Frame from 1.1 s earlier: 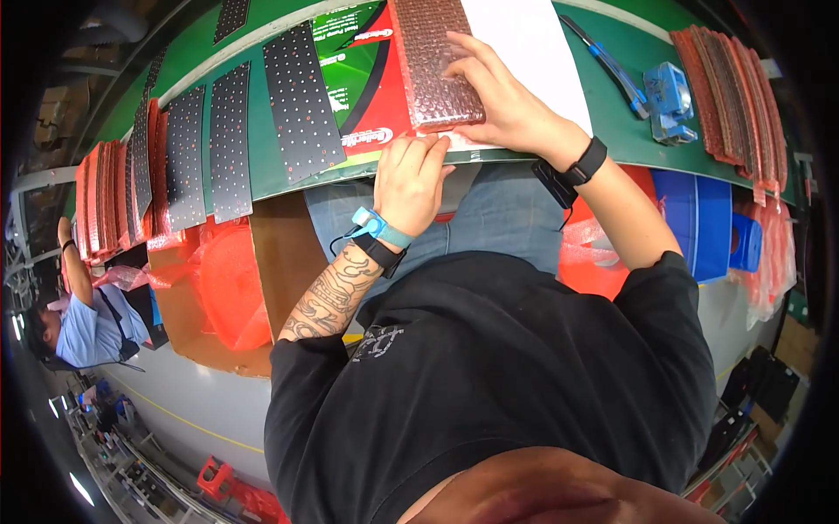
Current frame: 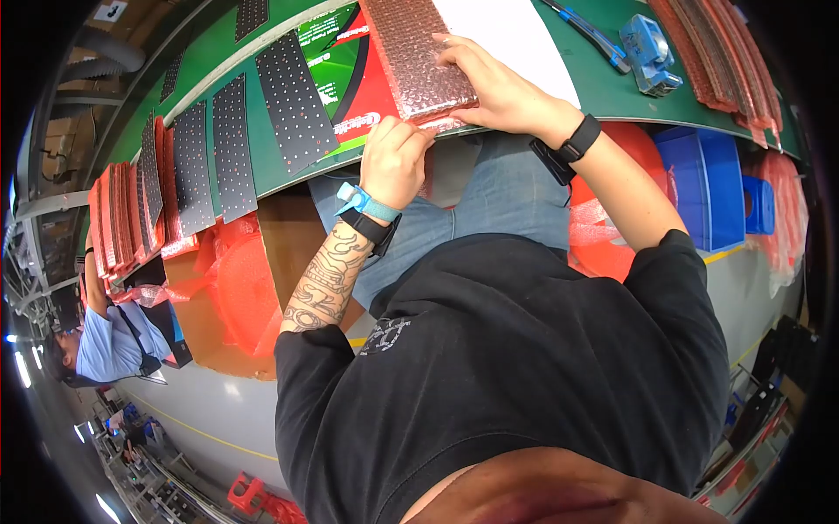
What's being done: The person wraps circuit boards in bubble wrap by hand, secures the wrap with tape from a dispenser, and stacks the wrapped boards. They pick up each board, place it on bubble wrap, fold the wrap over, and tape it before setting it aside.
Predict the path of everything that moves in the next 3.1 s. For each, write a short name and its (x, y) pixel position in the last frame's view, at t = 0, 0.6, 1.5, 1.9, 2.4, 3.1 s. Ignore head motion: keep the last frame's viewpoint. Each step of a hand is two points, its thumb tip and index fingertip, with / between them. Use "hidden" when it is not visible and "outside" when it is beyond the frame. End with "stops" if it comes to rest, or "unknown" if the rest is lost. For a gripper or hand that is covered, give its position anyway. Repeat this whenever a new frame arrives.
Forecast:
left hand: (432, 146)/(434, 132) (449, 135)/(449, 117) (432, 135)/(431, 128) (427, 131)/(425, 125) (439, 130)/(440, 120) (439, 127)/(435, 115)
right hand: (457, 110)/(439, 60) (454, 104)/(440, 57) (454, 109)/(451, 69) (470, 94)/(478, 81) (503, 146)/(503, 140) (461, 129)/(463, 119)

